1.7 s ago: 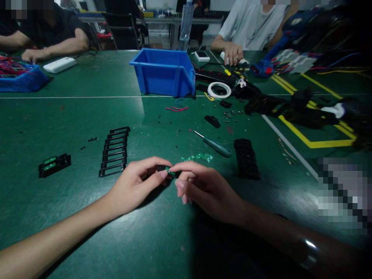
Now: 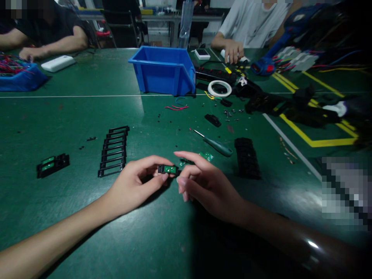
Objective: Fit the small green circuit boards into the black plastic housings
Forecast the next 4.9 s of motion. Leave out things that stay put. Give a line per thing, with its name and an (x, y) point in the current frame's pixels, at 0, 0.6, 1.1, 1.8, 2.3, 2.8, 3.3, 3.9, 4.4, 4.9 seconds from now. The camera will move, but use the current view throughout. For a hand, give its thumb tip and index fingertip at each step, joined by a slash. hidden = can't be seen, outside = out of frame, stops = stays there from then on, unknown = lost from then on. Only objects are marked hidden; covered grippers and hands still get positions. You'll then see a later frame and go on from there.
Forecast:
black housing with green circuit board: (169, 170) (171, 177) (171, 176) (172, 171) (168, 168) (167, 163) (167, 164) (163, 166) stops
left hand: (169, 176)/(173, 169) (170, 184)/(176, 175) (168, 182)/(176, 175) (168, 176)/(167, 172) (165, 175)/(164, 173) (157, 172)/(162, 160) (157, 172)/(160, 167) (158, 173)/(162, 162) stops
right hand: (178, 180)/(173, 156) (176, 188)/(168, 180) (176, 186)/(168, 181) (177, 183)/(175, 188) (178, 178)/(172, 157) (180, 174)/(174, 159) (180, 173)/(179, 154) (177, 179)/(173, 159) (177, 181)/(171, 159) (177, 178)/(172, 163)

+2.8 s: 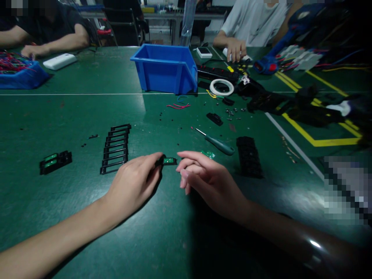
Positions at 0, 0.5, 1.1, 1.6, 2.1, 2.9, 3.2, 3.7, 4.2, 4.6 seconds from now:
black rectangular plastic frame: (113, 169) (113, 169) (113, 169) (113, 169) (113, 169) (113, 169) (113, 169) (113, 169) (116, 167) (126, 171)
left hand: (159, 170)/(164, 158) (159, 170)/(162, 165) (160, 171)/(164, 159) (161, 171)/(164, 162) (161, 170)/(164, 161) (167, 193)/(173, 187) (172, 221)/(175, 216) (124, 197)/(129, 194) (119, 181)/(125, 175) (120, 188)/(133, 176)
right hand: (182, 172)/(176, 157) (182, 171)/(181, 152) (179, 177)/(175, 156) (179, 179)/(173, 157) (179, 176)/(174, 161) (179, 176)/(172, 163) (178, 176)/(172, 165) (178, 183)/(166, 175) (174, 187)/(162, 169) (177, 179)/(168, 158)

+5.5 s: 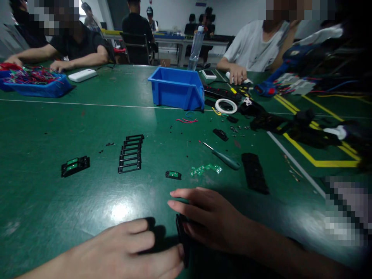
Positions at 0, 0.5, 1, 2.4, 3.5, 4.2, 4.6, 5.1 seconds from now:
black rectangular plastic frame: (182, 236) (180, 243) (180, 225) (176, 176) stops
right hand: (187, 221)/(172, 207) (184, 233)/(179, 221) (188, 227)/(177, 213) (187, 186)/(179, 175) (185, 182)/(181, 172) (185, 182)/(182, 170) (187, 183)/(183, 173) (190, 189)/(183, 176)

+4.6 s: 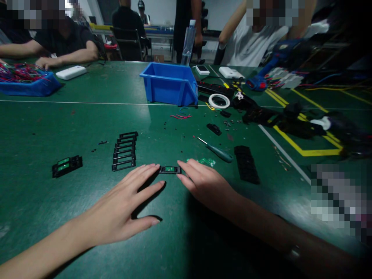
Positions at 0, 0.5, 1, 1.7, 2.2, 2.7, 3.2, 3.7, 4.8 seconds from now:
black housing with green circuit board: (170, 170) (170, 170) (170, 170) (169, 170) (173, 172) (159, 164) (170, 185) (176, 194) (180, 188)
black rectangular plastic frame: (170, 170) (170, 171) (170, 171) (169, 170) (174, 173) (162, 164) (173, 185) (176, 192) (170, 190)
left hand: (153, 219)/(165, 183) (153, 219)/(166, 185) (153, 220)/(166, 185) (151, 210)/(164, 182) (170, 178)/(172, 171) (158, 171)/(157, 164) (166, 191)/(173, 183) (168, 200)/(180, 190) (172, 180)/(168, 197)
right hand: (181, 177)/(177, 168) (184, 183)/(177, 171) (182, 184)/(177, 173) (182, 180)/(178, 167) (180, 178)/(176, 165) (186, 172)/(176, 163) (180, 195)/(173, 171) (178, 203)/(176, 194) (184, 202)/(187, 194)

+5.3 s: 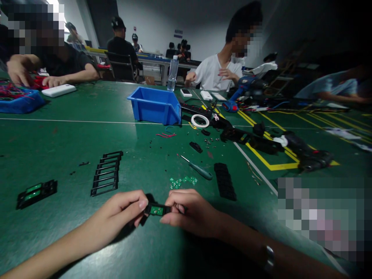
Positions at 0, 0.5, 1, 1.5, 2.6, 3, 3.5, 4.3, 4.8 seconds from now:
black rectangular plastic frame: (146, 213) (154, 208) (154, 208) (155, 208) (154, 207) (154, 206) (154, 208) (148, 204) (156, 201)
left hand: (149, 200)/(142, 221) (154, 211)/(143, 223) (155, 210)/(144, 222) (155, 209)/(144, 221) (154, 211)/(141, 224) (153, 208)/(141, 222) (152, 205)/(142, 221) (148, 202)/(135, 222) (144, 205)/(156, 199)
right hand: (161, 224)/(169, 220) (161, 225)/(170, 220) (161, 225)/(170, 220) (162, 227)/(170, 220) (162, 216)/(171, 220) (161, 222)/(168, 216) (161, 220)/(154, 205) (163, 218)/(152, 210) (163, 220)/(163, 222)

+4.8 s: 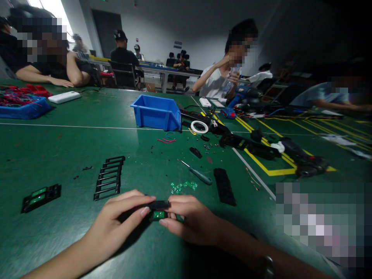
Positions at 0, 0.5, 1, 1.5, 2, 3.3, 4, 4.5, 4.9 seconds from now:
black housing with green circuit board: (159, 215) (162, 212) (162, 207) (161, 209) (160, 212) stops
black rectangular plastic frame: (158, 205) (163, 212) (162, 208) (161, 210) (161, 213) (161, 211) (160, 216) stops
left hand: (146, 209)/(158, 203) (147, 215)/(162, 208) (148, 212)/(159, 205) (149, 217)/(159, 209) (150, 219)/(162, 211) (153, 215)/(157, 207) (152, 223)/(162, 209) stops
right hand: (164, 225)/(164, 226) (165, 222)/(160, 220) (164, 217)/(163, 213) (164, 220)/(160, 207) (164, 222)/(159, 209) (164, 220)/(159, 212) (163, 225)/(158, 218) (162, 230)/(160, 222) (163, 227)/(157, 218)

